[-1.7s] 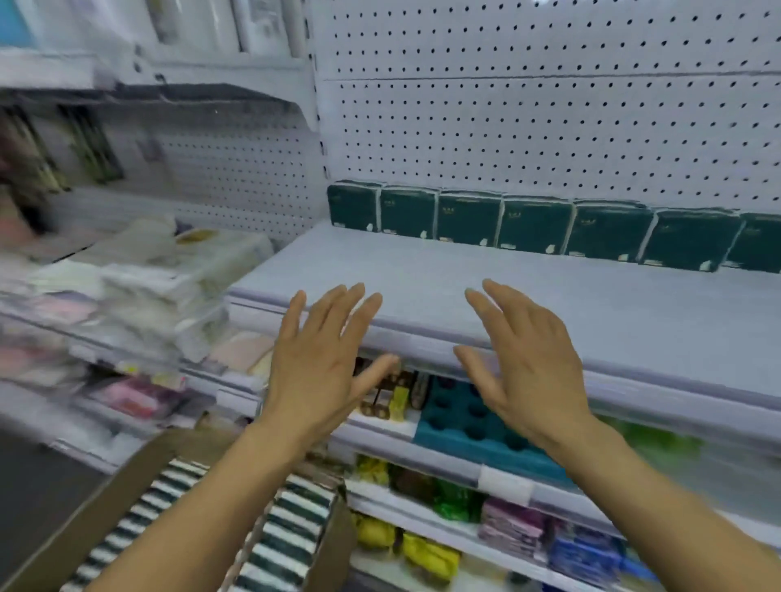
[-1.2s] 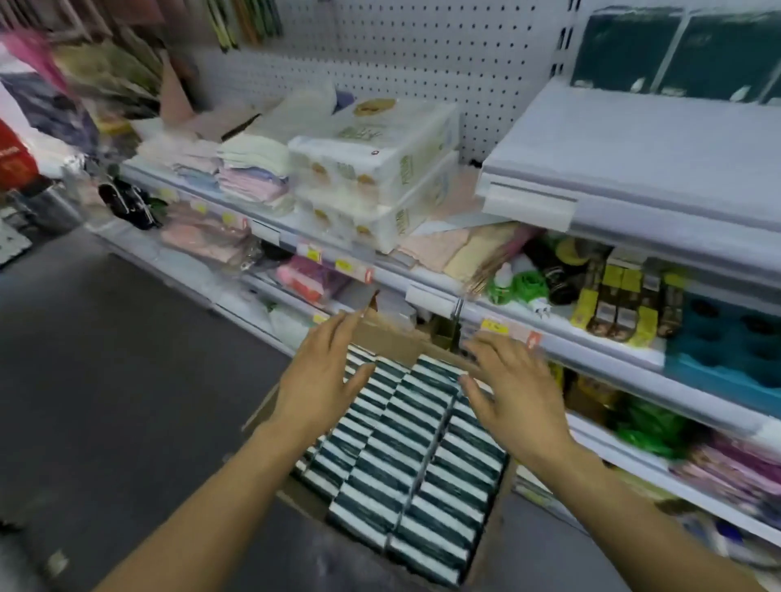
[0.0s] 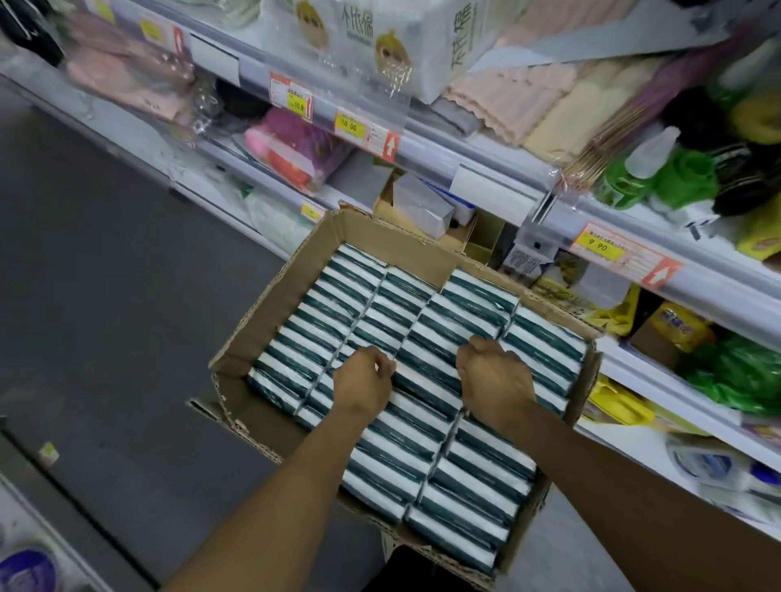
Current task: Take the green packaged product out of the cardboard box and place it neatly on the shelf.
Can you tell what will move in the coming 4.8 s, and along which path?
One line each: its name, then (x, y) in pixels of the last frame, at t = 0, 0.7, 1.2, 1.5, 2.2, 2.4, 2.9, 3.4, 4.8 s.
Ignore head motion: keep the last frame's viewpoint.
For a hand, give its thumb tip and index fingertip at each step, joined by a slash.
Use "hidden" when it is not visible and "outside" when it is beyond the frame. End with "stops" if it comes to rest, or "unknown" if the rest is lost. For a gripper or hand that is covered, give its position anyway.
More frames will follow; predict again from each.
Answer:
green tissue pack: (431, 364) (502, 364) (556, 369) (777, 396) hidden hidden hidden hidden hidden
green tissue pack: (422, 385) (457, 386) (456, 375) (542, 362) hidden hidden hidden hidden hidden
left hand: (389, 360)/(388, 375) (434, 331)/(422, 347) (451, 361)/(440, 346) (512, 306)/(491, 293) unknown
right hand: (472, 370)/(463, 364) (520, 345)/(520, 361) (561, 372)/(564, 364) (755, 363)/(747, 348) unknown

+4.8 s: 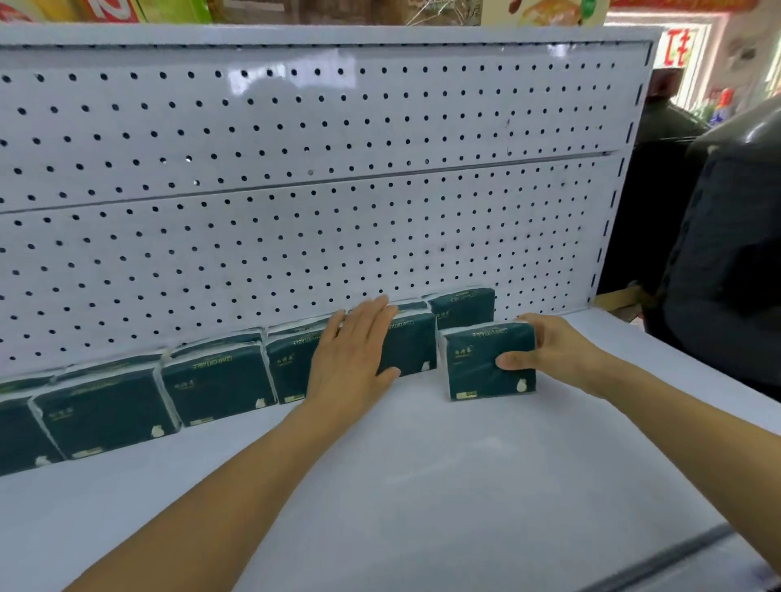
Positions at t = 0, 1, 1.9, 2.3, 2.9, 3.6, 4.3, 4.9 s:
green tissue pack: (402, 345) (404, 342) (342, 542) hidden hidden hidden hidden hidden
green tissue pack: (488, 361) (470, 329) (468, 542) hidden hidden hidden hidden hidden
left hand: (401, 360)/(389, 299) (395, 358)/(396, 300) outside unknown
right hand: (497, 362)/(498, 341) (476, 327)/(489, 301) outside unknown

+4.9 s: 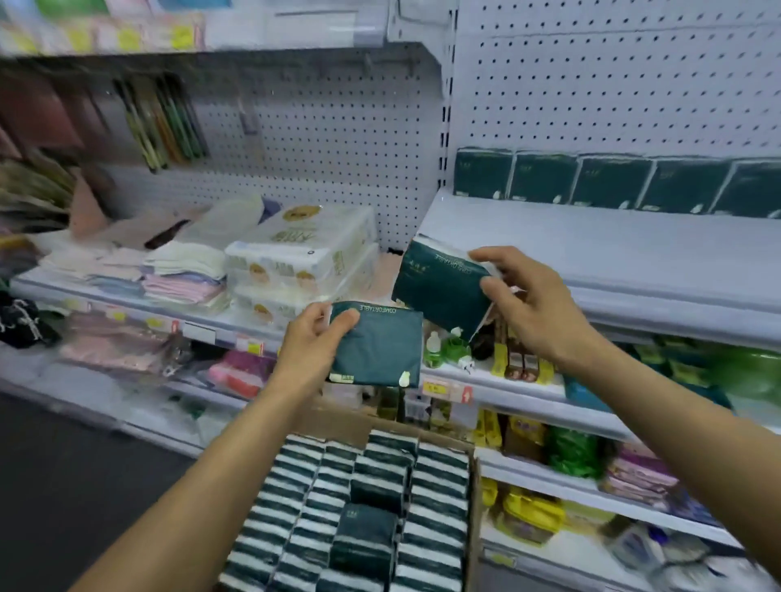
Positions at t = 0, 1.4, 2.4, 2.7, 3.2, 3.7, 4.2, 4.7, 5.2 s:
green tissue pack: (443, 287) (485, 178) (487, 175) (484, 178) stops
green tissue pack: (375, 345) (453, 202) (552, 189) (541, 184) stops
green tissue pack: hidden hidden hidden hidden hidden hidden (382, 465) (374, 480) (375, 477)
green tissue pack: hidden hidden hidden hidden hidden hidden (367, 519) (364, 546) (365, 545)
left hand: (357, 308)/(354, 312) (436, 179)/(431, 184) (496, 191)/(458, 139) (494, 190)/(458, 145) (493, 189)/(454, 147) (484, 202)/(465, 163) (349, 419)/(339, 394) (355, 531)/(341, 503) (351, 546)/(347, 524)
right hand: (487, 275)/(470, 256) (506, 184)/(503, 157) (559, 191)/(562, 166) (552, 186)/(559, 163) (550, 184)/(558, 163) (518, 196)/(526, 168) (420, 417)/(415, 402) (388, 492)/(389, 475) (388, 484)/(392, 468)

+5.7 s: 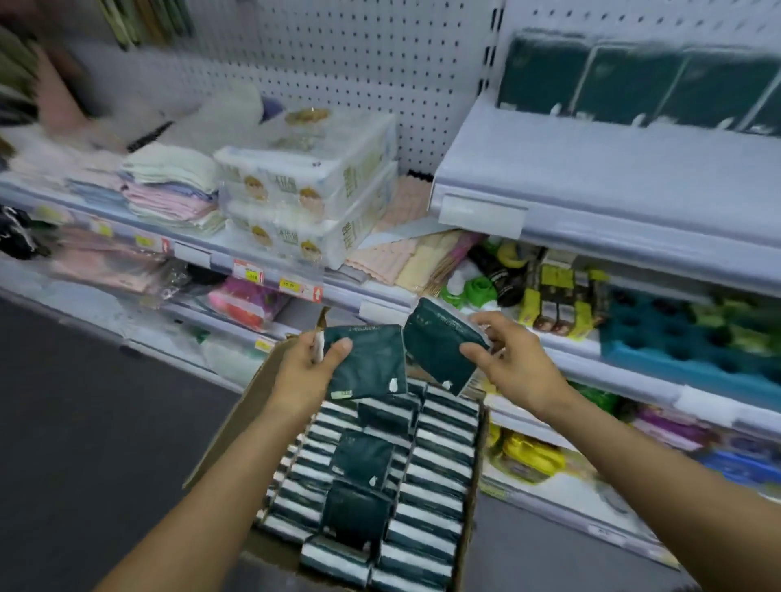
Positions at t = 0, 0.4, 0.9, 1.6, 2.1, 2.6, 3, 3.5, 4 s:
green tissue pack: (444, 345) (626, 234) outside (744, 91) outside (743, 85) (721, 97) (737, 88) (725, 95)
green tissue pack: (364, 361) (482, 232) (706, 99) (677, 105) (757, 99) outside outside outside outside
left hand: (349, 337)/(341, 344) (449, 193)/(440, 193) (693, 44)/(626, 76) (652, 70)/(627, 84) (732, 73)/(713, 81) (720, 127)/(771, 42) (694, 139)/(758, 53) (754, 104)/outside (705, 177)/(679, 116)
right hand: (463, 342)/(466, 323) (659, 236)/(667, 196) outside (778, 71)/outside (771, 92)/(773, 45) outside outside outside outside

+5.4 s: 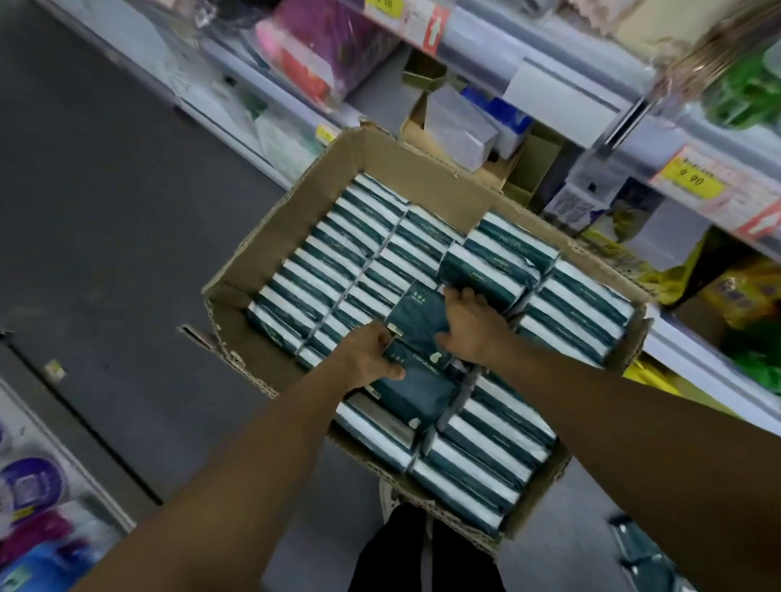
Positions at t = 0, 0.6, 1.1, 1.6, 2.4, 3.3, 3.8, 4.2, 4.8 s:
green tissue pack: (423, 320) (527, 279) hidden hidden hidden hidden hidden hidden hidden
green tissue pack: (412, 383) (420, 333) hidden hidden hidden hidden hidden hidden hidden
left hand: (403, 377)/(388, 347) (414, 307)/(391, 300) unknown
right hand: (436, 333)/(452, 291) (530, 295)/(554, 257) unknown

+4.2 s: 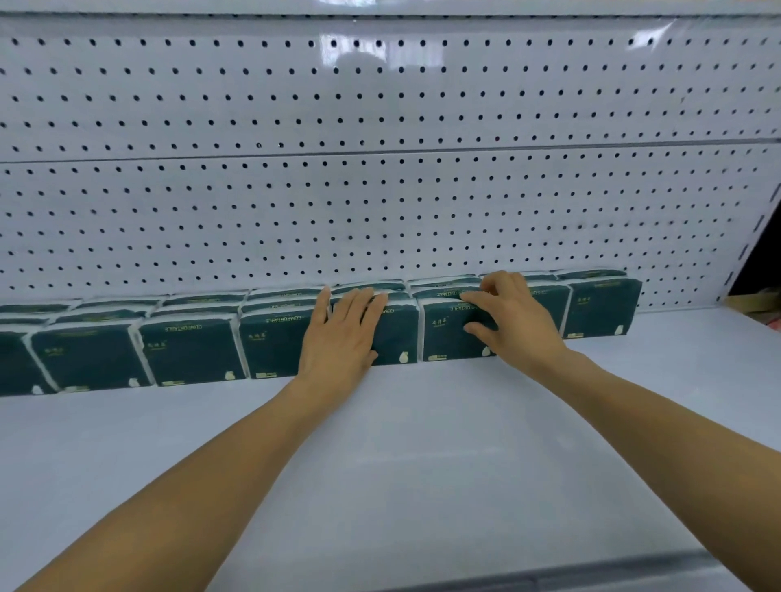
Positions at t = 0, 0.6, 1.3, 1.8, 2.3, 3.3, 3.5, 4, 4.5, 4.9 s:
green tissue pack: hidden hidden hidden outside outside outside outside outside outside (639, 402)
green tissue pack: outside outside outside outside outside outside outside outside outside (485, 435)
left hand: (379, 342)/(380, 284) (391, 338)/(380, 271) outside outside outside outside outside outside outside (463, 400)/(437, 372)
right hand: (468, 324)/(466, 293) (455, 322)/(460, 267) outside outside outside outside outside outside outside/(775, 519) (656, 381)/(662, 364)

